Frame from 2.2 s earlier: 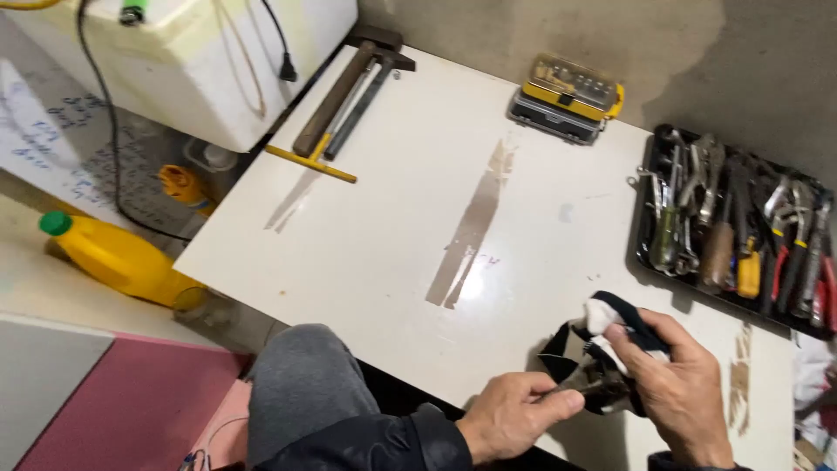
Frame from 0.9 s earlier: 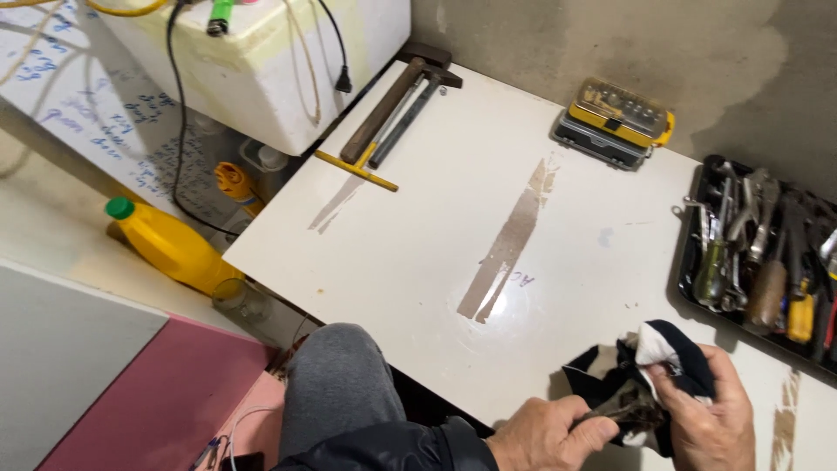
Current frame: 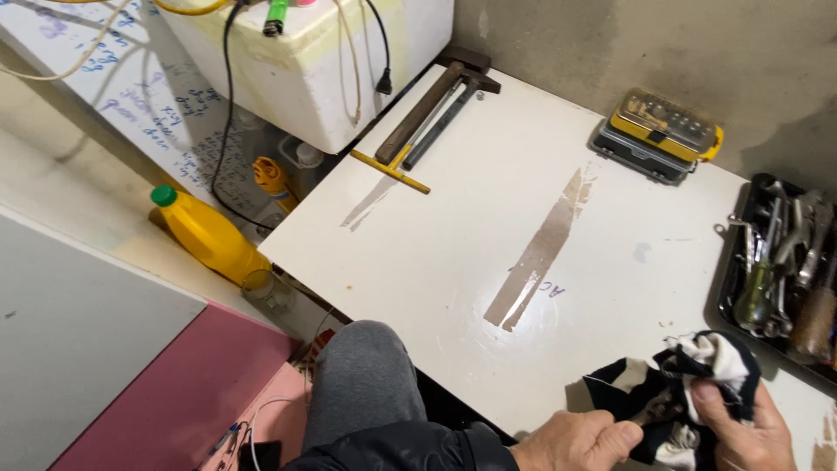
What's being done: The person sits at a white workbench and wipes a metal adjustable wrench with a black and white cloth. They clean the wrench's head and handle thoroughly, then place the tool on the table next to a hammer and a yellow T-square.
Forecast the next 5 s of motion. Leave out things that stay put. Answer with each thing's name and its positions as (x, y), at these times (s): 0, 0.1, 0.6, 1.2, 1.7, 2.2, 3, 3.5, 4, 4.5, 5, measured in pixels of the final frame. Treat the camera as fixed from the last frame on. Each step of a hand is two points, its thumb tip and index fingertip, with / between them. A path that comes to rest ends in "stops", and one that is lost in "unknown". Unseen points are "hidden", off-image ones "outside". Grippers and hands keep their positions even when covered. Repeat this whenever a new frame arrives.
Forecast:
metal adjustable wrench: (637, 420) (638, 424) (640, 420) (640, 424) (625, 413) (612, 418) (610, 423) (612, 425) (623, 429) (608, 412) (615, 409)
black and white cloth: (680, 387) (686, 392) (709, 394) (703, 394) (734, 386) (695, 385) (704, 382) (722, 385) (712, 381) (689, 383) (745, 390)
left hand: (637, 425)/(612, 458) (638, 429)/(612, 460) (636, 430)/(602, 458) (641, 438)/(602, 460) (639, 429)/(599, 444) (639, 436)/(599, 441) (634, 442)/(612, 440) (637, 447)/(604, 446) (642, 447)/(617, 462) (631, 430)/(592, 444) (629, 426)/(593, 441)
right hand: (695, 383)/(709, 347) (703, 379)/(711, 346) (754, 371)/(722, 350) (728, 373)/(722, 338) (782, 364)/(729, 349) (700, 389)/(706, 340) (689, 384)/(691, 355) (708, 371)/(706, 347) (706, 378)/(715, 360) (692, 392)/(707, 341) (773, 390)/(752, 351)

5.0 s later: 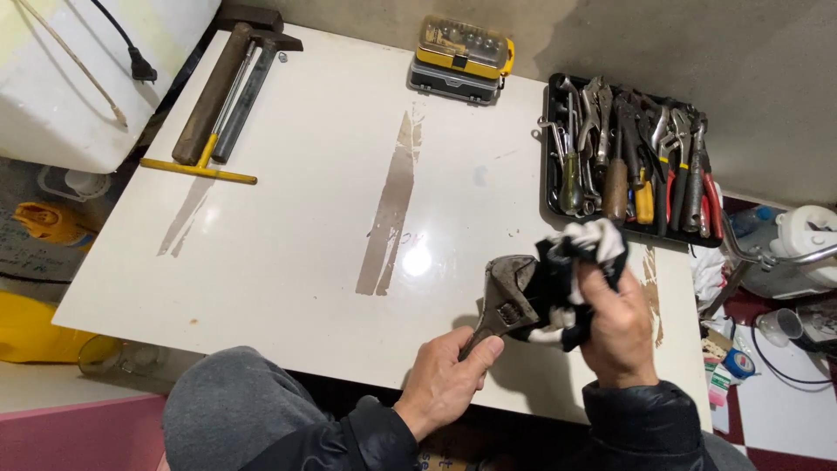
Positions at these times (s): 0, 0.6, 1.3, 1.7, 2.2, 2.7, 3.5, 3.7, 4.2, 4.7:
left hand: (497, 342)/(473, 368) (499, 342)/(480, 369) (503, 347)/(481, 373) (502, 345)/(480, 371) (499, 341)/(478, 369) (488, 326)/(484, 357) (488, 333)/(491, 357) (490, 335)/(492, 359) (492, 336)/(488, 365) (493, 339)/(487, 366)
right hand: (585, 265)/(568, 237) (573, 268)/(547, 246) (567, 263)/(564, 233) (569, 258)/(553, 239) (550, 268)/(553, 253) (549, 285)/(538, 268) (493, 300)/(491, 289) (497, 296)/(482, 285) (503, 298)/(497, 275) (503, 296)/(503, 317)

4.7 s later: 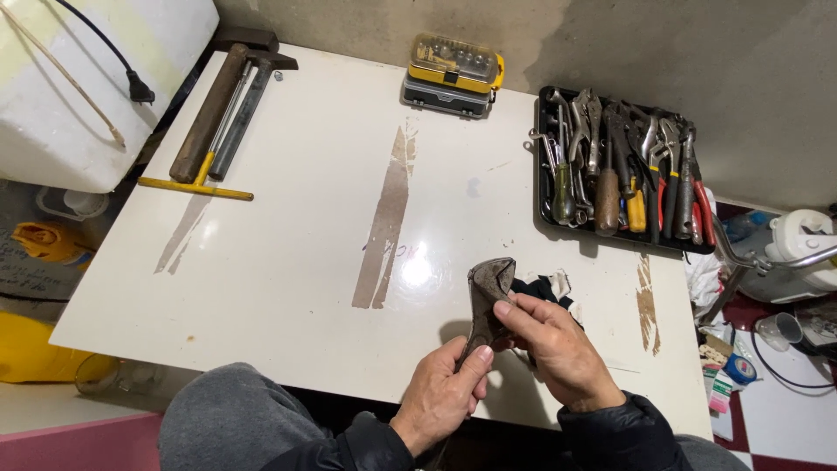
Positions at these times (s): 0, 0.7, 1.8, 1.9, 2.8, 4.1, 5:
metal adjustable wrench: (477, 336) (479, 338) (459, 325) (458, 323) (467, 335) stops
black and white cloth: (549, 293) (549, 293) (538, 300) (544, 286) (498, 301) (493, 301) (526, 295)
left hand: (487, 349)/(482, 376) (489, 349)/(486, 377) (470, 332)/(472, 359) (468, 332)/(469, 357) (480, 344)/(474, 370) (481, 344)/(476, 377) (489, 340)/(479, 370)
right hand: (496, 305)/(496, 326) (493, 317)/(503, 329) (539, 303)/(538, 278) (549, 294)/(553, 265) (489, 306)/(496, 287) (492, 308)/(496, 292) (529, 286)/(531, 273)

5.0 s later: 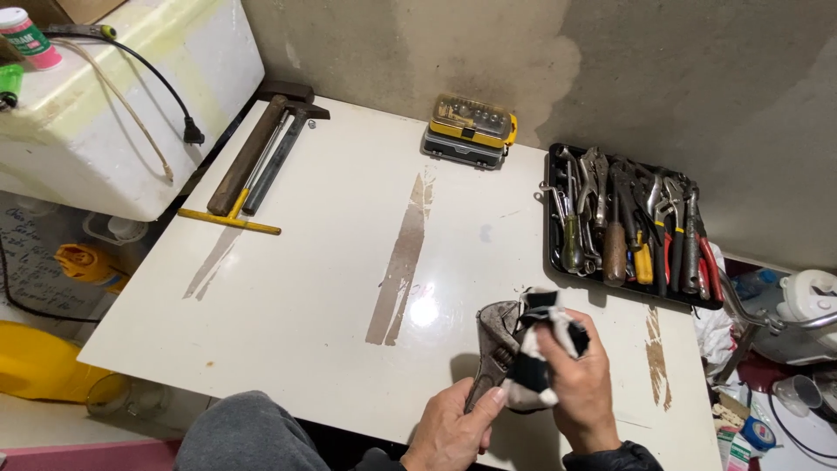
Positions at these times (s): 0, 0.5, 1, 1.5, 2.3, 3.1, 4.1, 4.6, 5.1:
metal adjustable wrench: (485, 381) (498, 387) (493, 383) (488, 379) (489, 377) (485, 397) (499, 380) (511, 393) (505, 393)
black and white cloth: (539, 345) (530, 348) (569, 341) (530, 339) (523, 345) (497, 355) (553, 350) (545, 356) (541, 363)
left hand: (502, 388)/(490, 418) (508, 396)/(511, 432) (482, 373)/(507, 419) (477, 363)/(501, 412) (479, 364)/(500, 413) (480, 368)/(484, 419) (497, 391)/(494, 425) (506, 404)/(491, 437) (503, 405)/(485, 433)
right hand: (542, 336)/(543, 323) (528, 347)/(527, 299) (577, 318)/(566, 298) (523, 337)/(541, 309) (517, 340)/(528, 333) (479, 360)/(508, 340) (554, 342)/(539, 312) (541, 330)/(531, 322) (532, 338)/(525, 340)

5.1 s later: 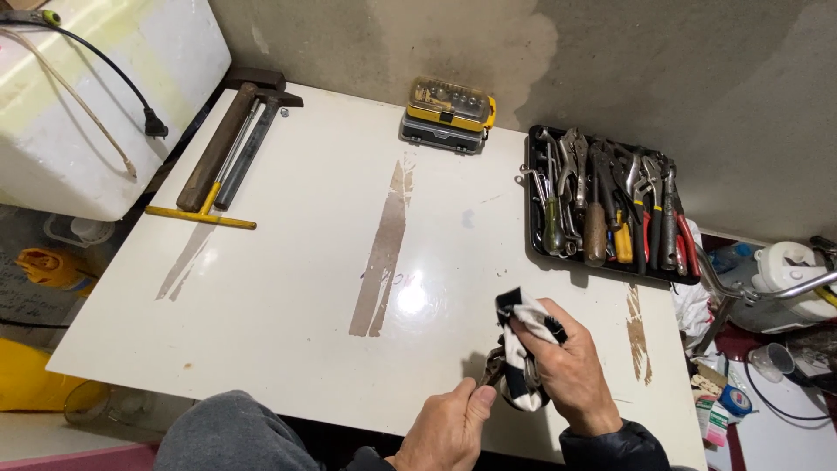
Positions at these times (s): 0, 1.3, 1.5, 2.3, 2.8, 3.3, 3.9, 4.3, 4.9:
metal adjustable wrench: (489, 377) (473, 381) (470, 373) (492, 351) (490, 353) (477, 345) (471, 342) (478, 326) (479, 328)
black and white cloth: (523, 345) (540, 381) (533, 366) (535, 349) (540, 337) (510, 353) (524, 343) (486, 365) (489, 358)
left hand: (487, 389)/(471, 417) (494, 387)/(486, 394) (488, 380)/(479, 389) (484, 373)/(483, 412) (480, 380)/(477, 418) (471, 367)/(479, 400) (465, 361)/(473, 393) (470, 367)/(487, 378) (478, 374)/(480, 389)
right hand: (513, 321)/(507, 323) (528, 345)/(518, 342) (533, 336)/(525, 350) (528, 317)/(520, 317) (551, 307)/(553, 286) (505, 339)/(485, 342) (517, 332)/(544, 302) (462, 381)/(472, 335) (485, 355)/(482, 329)

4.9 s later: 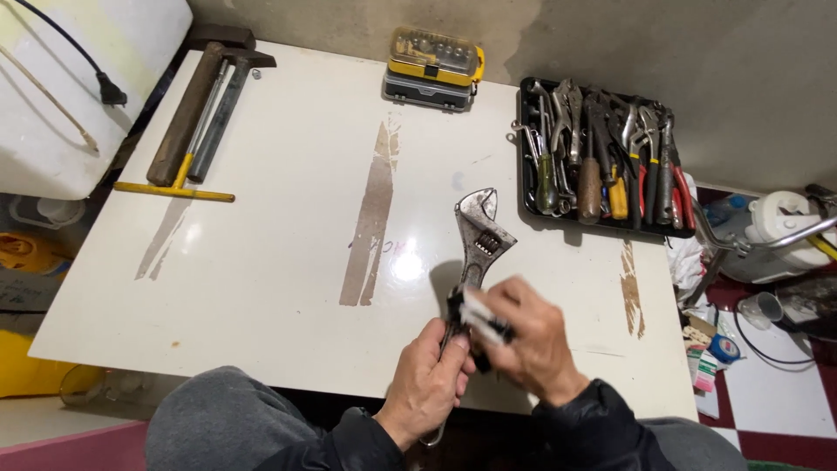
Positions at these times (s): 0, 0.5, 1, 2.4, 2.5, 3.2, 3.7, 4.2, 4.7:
metal adjustable wrench: (466, 290) (466, 314) (479, 320) (466, 304) (466, 329) (480, 329) (473, 329) (486, 330) (484, 327)
black and white cloth: (476, 319) (499, 288) (538, 270) (463, 316) (472, 299) (501, 271) (492, 279) (544, 284) (534, 294)
left hand: (465, 336)/(468, 351) (467, 336)/(474, 356) (478, 339)/(479, 369) (454, 319)/(471, 359) (460, 327)/(472, 358) (471, 339)/(483, 372) (464, 334)/(478, 369) (474, 342)/(485, 377) (473, 340)/(482, 378)
right hand: (472, 317)/(469, 291) (506, 279)/(498, 265) (543, 252)/(544, 246) (465, 326)/(468, 299) (473, 306)/(482, 282) (512, 264)/(515, 277) (479, 285)/(499, 267) (574, 246)/(547, 232) (554, 252)/(535, 273)

